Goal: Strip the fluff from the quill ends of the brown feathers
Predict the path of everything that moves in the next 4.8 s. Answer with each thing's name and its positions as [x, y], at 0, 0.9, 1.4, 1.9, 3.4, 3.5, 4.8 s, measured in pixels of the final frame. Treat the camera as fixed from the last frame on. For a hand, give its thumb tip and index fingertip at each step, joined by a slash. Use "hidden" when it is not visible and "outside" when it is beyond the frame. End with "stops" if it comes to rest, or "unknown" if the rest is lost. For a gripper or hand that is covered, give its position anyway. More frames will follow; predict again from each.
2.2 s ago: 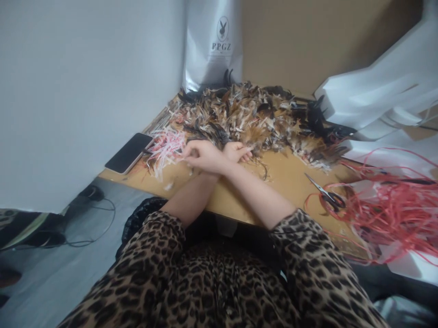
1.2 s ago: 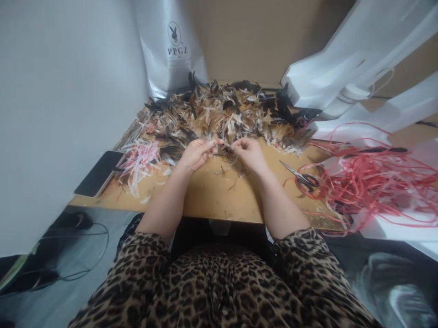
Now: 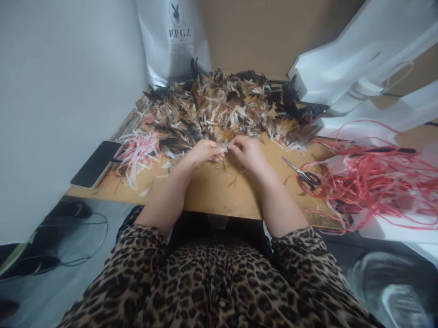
bunch of brown feathers: [229, 144] [234, 155] [239, 163] [229, 134] stops
pale pink ribbon strip: [224, 149] [228, 157] [234, 162] [227, 142] [227, 145] [226, 144] [222, 146]
left hand: [227, 150]/[223, 154] [227, 161]/[227, 165] [232, 167]/[231, 171] [228, 142]/[227, 144] [228, 146]/[227, 149] [227, 144]/[226, 148] [224, 144]/[224, 148]
right hand: [231, 146]/[230, 149] [230, 151]/[229, 153] [233, 158]/[235, 157] [228, 147]/[229, 143] [227, 143]/[230, 148] [226, 144]/[227, 148] [226, 145]/[226, 149]

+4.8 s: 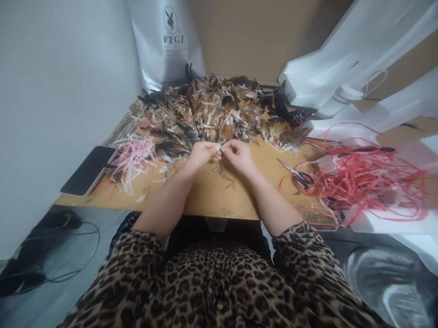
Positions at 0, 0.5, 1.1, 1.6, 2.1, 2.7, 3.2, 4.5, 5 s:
bunch of brown feathers: [225, 136] [232, 159] [227, 139] [229, 137] [227, 137] [229, 143] [227, 149] stops
pale pink ribbon strip: [220, 149] [226, 162] [225, 150] [229, 150] [226, 153] [227, 155] [226, 159] [223, 164] [223, 162]
left hand: [221, 147]/[222, 151] [228, 165]/[225, 171] [226, 151]/[227, 151] [225, 150]/[226, 151] [226, 148]/[224, 152] [228, 152]/[228, 155] [226, 162]/[225, 159] [224, 161]/[222, 159] [223, 164]/[223, 160]
right hand: [224, 148]/[224, 152] [226, 155]/[227, 157] [227, 145]/[232, 147] [229, 144]/[233, 148] [226, 147]/[231, 151] [225, 151]/[231, 154] [226, 157]/[232, 160] [227, 164]/[227, 165] [227, 157]/[223, 157]

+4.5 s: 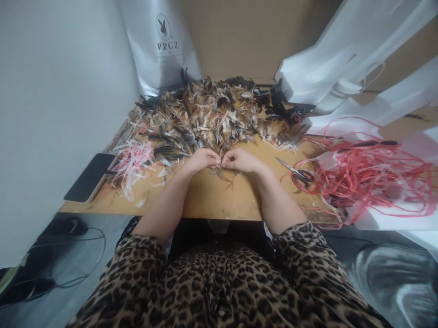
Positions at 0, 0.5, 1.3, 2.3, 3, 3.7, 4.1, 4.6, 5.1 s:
bunch of brown feathers: [222, 153] [221, 150] [221, 150] [220, 148] [222, 148] [226, 148] [237, 132] [221, 138] [223, 139]
pale pink ribbon strip: [220, 166] [220, 163] [219, 162] [219, 160] [223, 158] [225, 157] [224, 154] [221, 149] [221, 151]
left hand: [221, 163]/[220, 161] [220, 166]/[220, 162] [216, 162]/[219, 159] [217, 158]/[217, 159] [216, 161]/[216, 162] [225, 160]/[221, 157] [216, 146]/[213, 144] [221, 148]/[220, 146] [225, 151]/[220, 149]
right hand: [224, 166]/[224, 167] [224, 159]/[221, 159] [223, 162]/[223, 163] [225, 159]/[223, 159] [232, 155]/[230, 156] [231, 155]/[229, 155] [247, 127]/[244, 131] [223, 142]/[228, 145] [222, 145]/[226, 148]

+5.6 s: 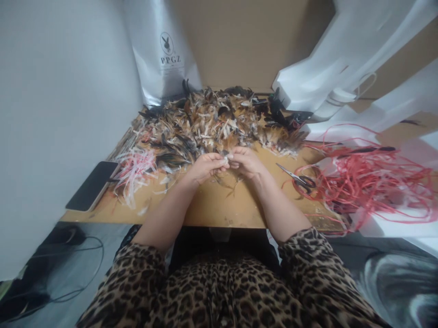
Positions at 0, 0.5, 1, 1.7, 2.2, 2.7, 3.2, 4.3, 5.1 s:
bunch of brown feathers: [226, 150] [225, 147] [226, 150] [225, 148] [221, 147] [224, 147] [219, 145] [220, 144] [281, 139]
left hand: [226, 162]/[224, 161] [227, 159]/[224, 160] [229, 164]/[228, 165] [227, 159]/[222, 159] [225, 158]/[220, 155] [225, 155]/[219, 156] [220, 152]/[214, 155] [222, 153]/[218, 152] [221, 155]/[220, 154]
right hand: [228, 156]/[231, 158] [224, 154]/[228, 156] [227, 158]/[230, 159] [225, 154]/[231, 157] [223, 154]/[227, 154] [225, 150]/[234, 156] [219, 155]/[223, 156] [219, 152]/[224, 155] [282, 146]/[278, 147]

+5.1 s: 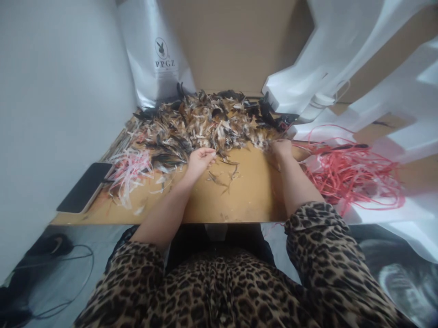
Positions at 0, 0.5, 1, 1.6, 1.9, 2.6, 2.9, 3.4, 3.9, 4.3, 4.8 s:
small bunch of thin brown feathers: hidden hidden hidden [220, 161] [222, 161] [222, 157] [219, 157] [215, 152] [214, 152] [218, 160] [215, 152]
left hand: [217, 153]/[215, 153] [213, 151]/[211, 150] [212, 151]/[210, 150] [218, 159]/[218, 159] [217, 161]/[219, 163] [217, 159]/[216, 158] [218, 163]/[217, 162] [211, 155]/[208, 154] [210, 155]/[208, 153] [215, 163]/[213, 163] [213, 159]/[210, 159]
right hand: [272, 145]/[269, 146] [276, 144]/[274, 145] [228, 174]/[229, 174] [225, 171]/[225, 169] [225, 165]/[228, 164] [222, 152]/[225, 153] [216, 156]/[221, 158] [214, 175]/[215, 175] [221, 171]/[221, 171] [223, 169]/[223, 169] [218, 175]/[218, 173]

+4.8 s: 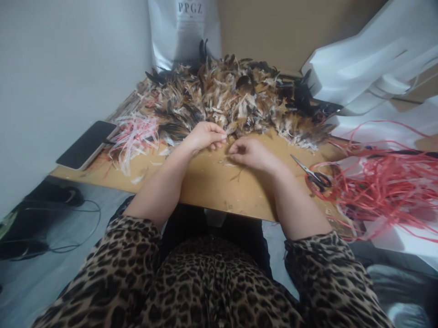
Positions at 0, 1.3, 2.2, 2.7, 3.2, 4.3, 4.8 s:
left hand: [228, 137]/[225, 137] [226, 129]/[225, 128] [227, 130]/[225, 130] [229, 132]/[227, 131] [230, 134]/[229, 133] [236, 137]/[235, 137] [236, 138]/[235, 136]
right hand: [231, 157]/[231, 156] [245, 150]/[245, 148] [245, 154]/[244, 156] [260, 151]/[258, 151] [256, 137]/[257, 139] [237, 130]/[241, 134] [236, 131]/[238, 133]

